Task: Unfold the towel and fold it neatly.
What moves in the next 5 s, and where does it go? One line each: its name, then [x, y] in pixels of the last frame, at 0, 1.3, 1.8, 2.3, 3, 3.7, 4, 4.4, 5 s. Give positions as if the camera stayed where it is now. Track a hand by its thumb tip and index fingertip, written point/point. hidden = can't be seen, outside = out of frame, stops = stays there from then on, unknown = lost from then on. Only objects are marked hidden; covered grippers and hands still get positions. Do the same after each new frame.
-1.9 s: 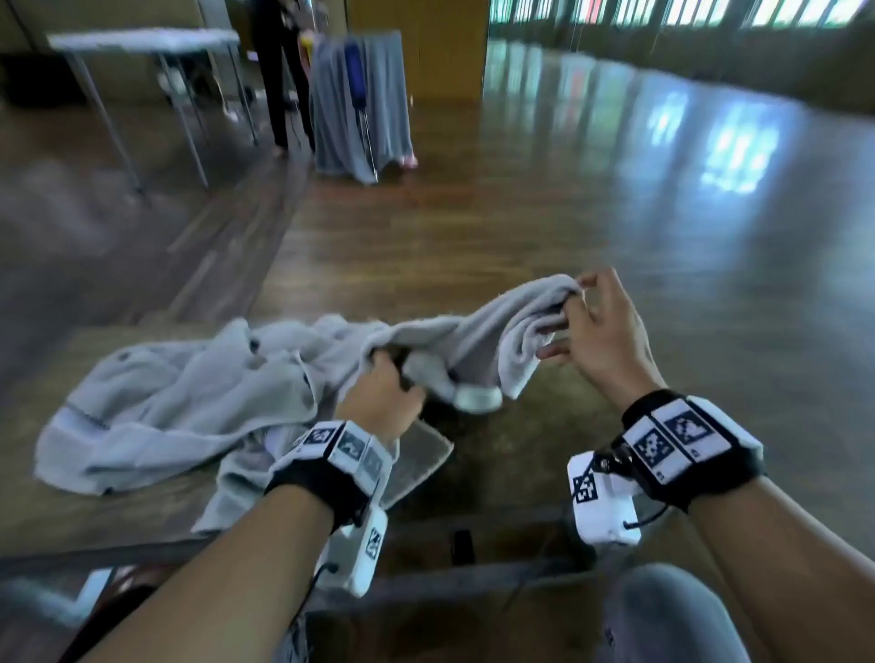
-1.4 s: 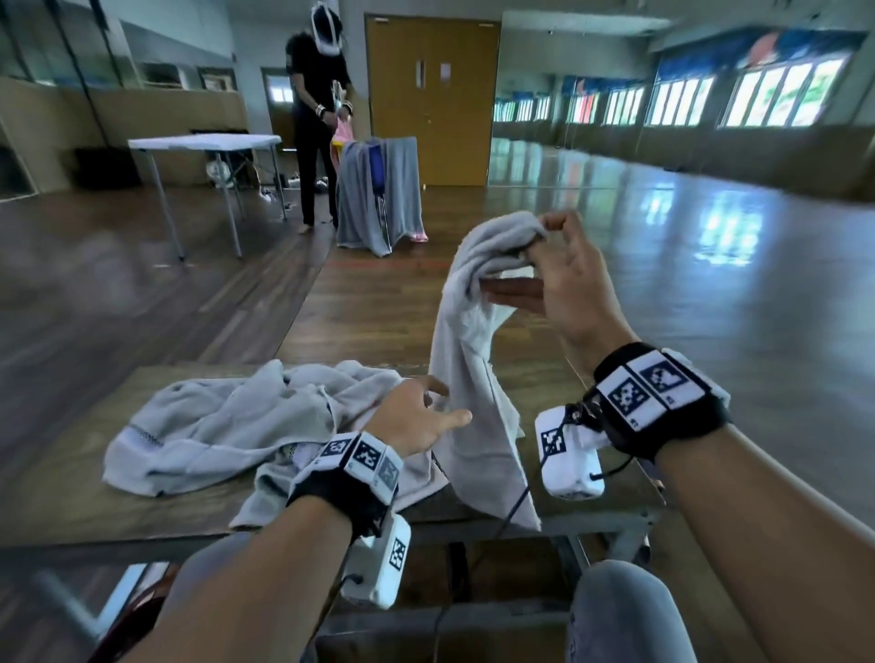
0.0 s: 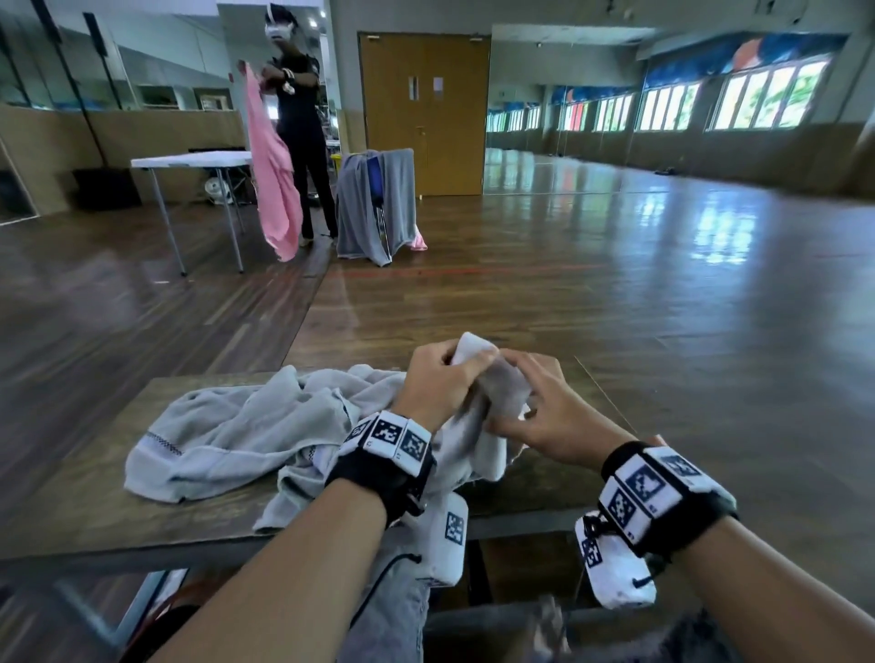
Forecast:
light grey towel with checkered stripe: [479, 410] [484, 465] [504, 425] [485, 308] [444, 317] [458, 370] [491, 404] [519, 462] [487, 455]
left hand: [491, 350]/[490, 361] [460, 475]/[454, 487] [478, 419]/[484, 422] [472, 283]/[457, 300] [383, 294]/[392, 291] [380, 379]/[379, 390] [375, 402]/[375, 418] [414, 448]/[398, 465] [428, 372]/[420, 379]
right hand: [489, 421]/[486, 357] [510, 469]/[531, 484] [537, 378]/[533, 387] [494, 276]/[490, 281] [500, 285]/[493, 283] [547, 373]/[539, 378] [593, 387]/[588, 397] [621, 432]/[614, 441] [553, 382]/[557, 388]

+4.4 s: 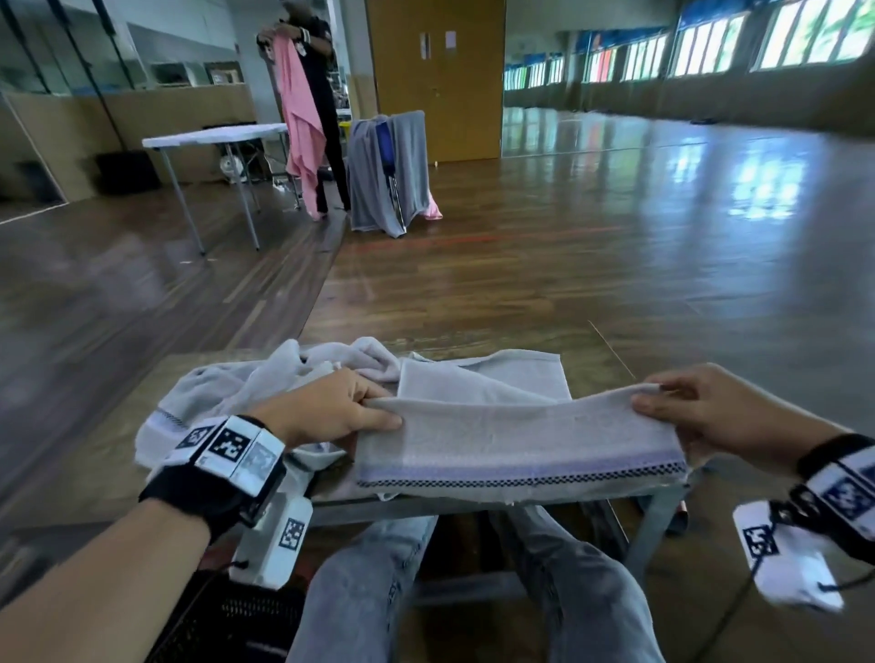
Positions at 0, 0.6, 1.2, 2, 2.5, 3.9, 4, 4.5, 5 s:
light grey towel with checkered stripe: [517, 435] [494, 421] [492, 416] [479, 421] [509, 423] [520, 424] [521, 427] [515, 424] [496, 398]
left hand: [403, 422]/[381, 440] [431, 342]/[424, 349] [426, 342]/[417, 356] [443, 378]/[447, 370] [520, 360]/[516, 362] [526, 367]/[521, 366] [525, 368]/[520, 368] [513, 385]/[500, 406] [406, 353]/[379, 371]
right hand: [629, 402]/[622, 411] [564, 350]/[568, 356] [554, 354]/[556, 357] [520, 386]/[515, 383] [526, 386]/[534, 374] [526, 374]/[527, 361] [526, 371]/[525, 362] [524, 364]/[524, 360] [610, 295]/[615, 292]

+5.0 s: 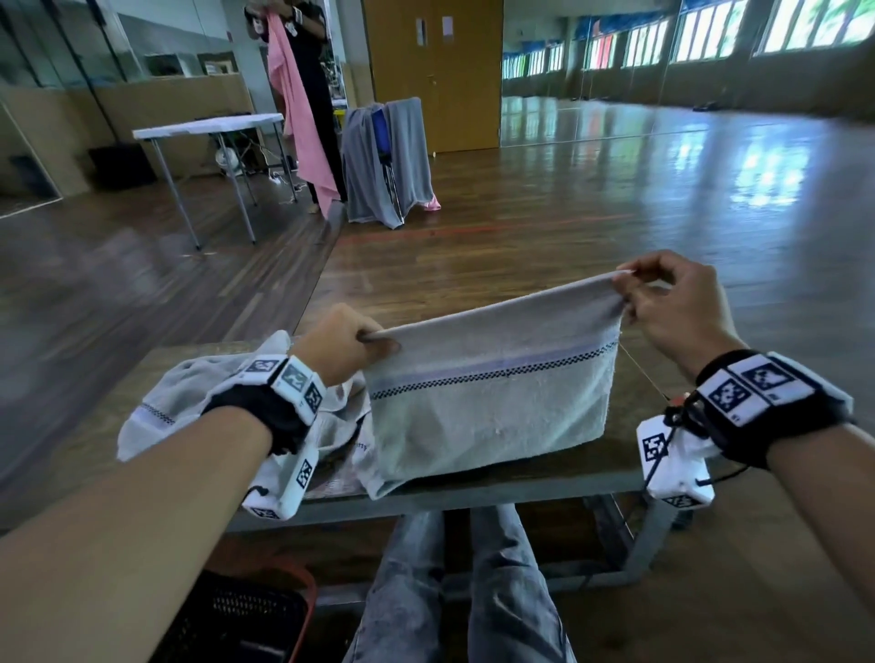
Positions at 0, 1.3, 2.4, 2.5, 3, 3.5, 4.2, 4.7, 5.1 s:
light grey towel with checkered stripe: [492, 390] [476, 407] [470, 341] [472, 298] [486, 405] stops
left hand: [397, 343]/[367, 362] [388, 380]/[382, 386] [387, 316]/[385, 314] [380, 291]/[380, 281] [407, 432]/[398, 424] [380, 417]/[380, 418] [377, 417]/[375, 414] [481, 405]/[479, 372] [488, 404]/[469, 370]
right hand: [613, 278]/[618, 275] [574, 377]/[574, 380] [569, 296]/[568, 298] [585, 267]/[583, 263] [595, 445]/[596, 440] [591, 433]/[598, 423] [598, 435]/[595, 420] [496, 419]/[486, 381] [482, 432]/[473, 375]

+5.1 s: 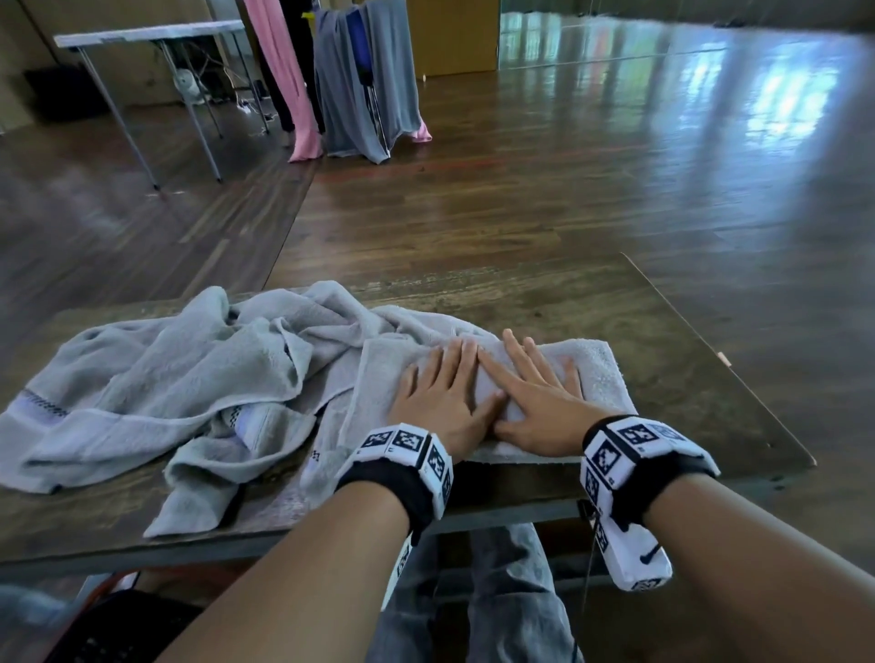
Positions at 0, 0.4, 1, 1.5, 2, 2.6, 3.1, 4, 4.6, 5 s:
light grey towel with checkered stripe: [489, 396] [491, 404] [491, 404] [491, 404] [491, 404] [491, 404] [491, 404] [591, 385] [583, 395] [580, 392]
left hand: [497, 389]/[469, 340] [480, 388]/[467, 338] [455, 384]/[437, 341] [416, 384]/[407, 346] [380, 384]/[355, 362] [374, 386]/[366, 397] [378, 389]/[361, 404] [585, 343]/[588, 347] [633, 460]/[607, 409] [643, 416]/[637, 392]
right hand: [487, 425]/[475, 347] [472, 418]/[484, 344] [486, 408]/[509, 342] [527, 408]/[574, 350] [531, 411]/[591, 354] [428, 398]/[449, 346] [431, 401]/[449, 349] [611, 305]/[550, 349] [648, 362]/[649, 368] [633, 369]/[653, 413]

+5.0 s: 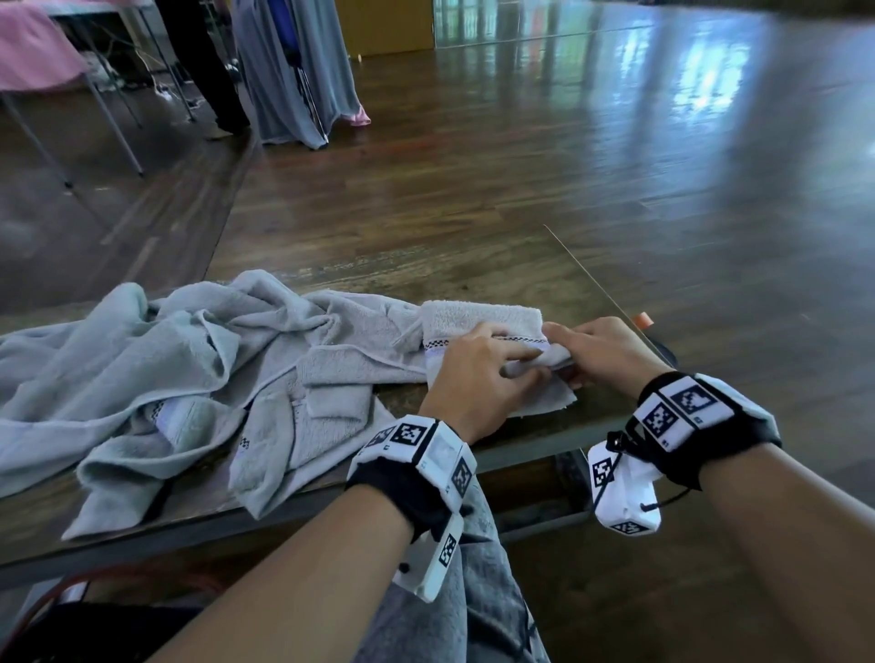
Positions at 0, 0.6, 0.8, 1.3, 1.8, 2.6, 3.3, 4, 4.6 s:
light grey towel with checkered stripe: [495, 353] [500, 357] [482, 360] [482, 360] [482, 360] [471, 359] [314, 338] outside outside
left hand: [544, 366]/[541, 346] [504, 349]/[501, 320] [494, 354]/[492, 319] [481, 352]/[469, 315] [465, 356]/[439, 314] [466, 350]/[426, 345] [250, 310]/[222, 329] outside outside
right hand: [542, 328]/[561, 366] [550, 343]/[549, 319] [495, 344]/[496, 314] [490, 343]/[518, 307] [489, 350]/[524, 312] [489, 349]/[516, 311] [359, 315]/[424, 283] outside outside

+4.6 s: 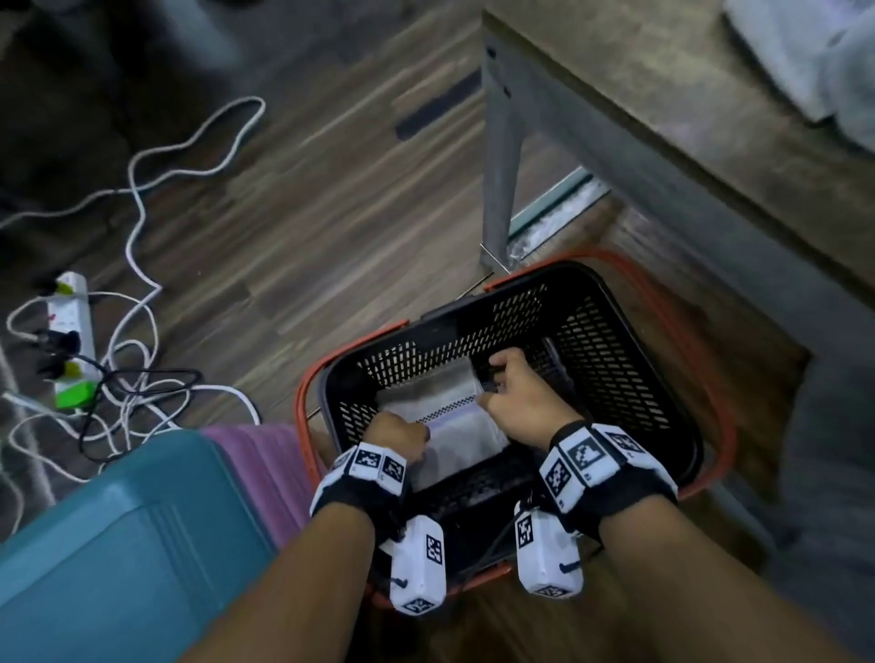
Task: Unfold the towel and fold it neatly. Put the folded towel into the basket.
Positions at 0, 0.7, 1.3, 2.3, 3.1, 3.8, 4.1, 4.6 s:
light grey towel with checkered stripe: [444, 417] [482, 454] hidden hidden hidden hidden hidden hidden
left hand: [424, 433]/[419, 443] [512, 363]/[502, 395] unknown
right hand: [479, 394]/[489, 362] [545, 279]/[551, 270] unknown

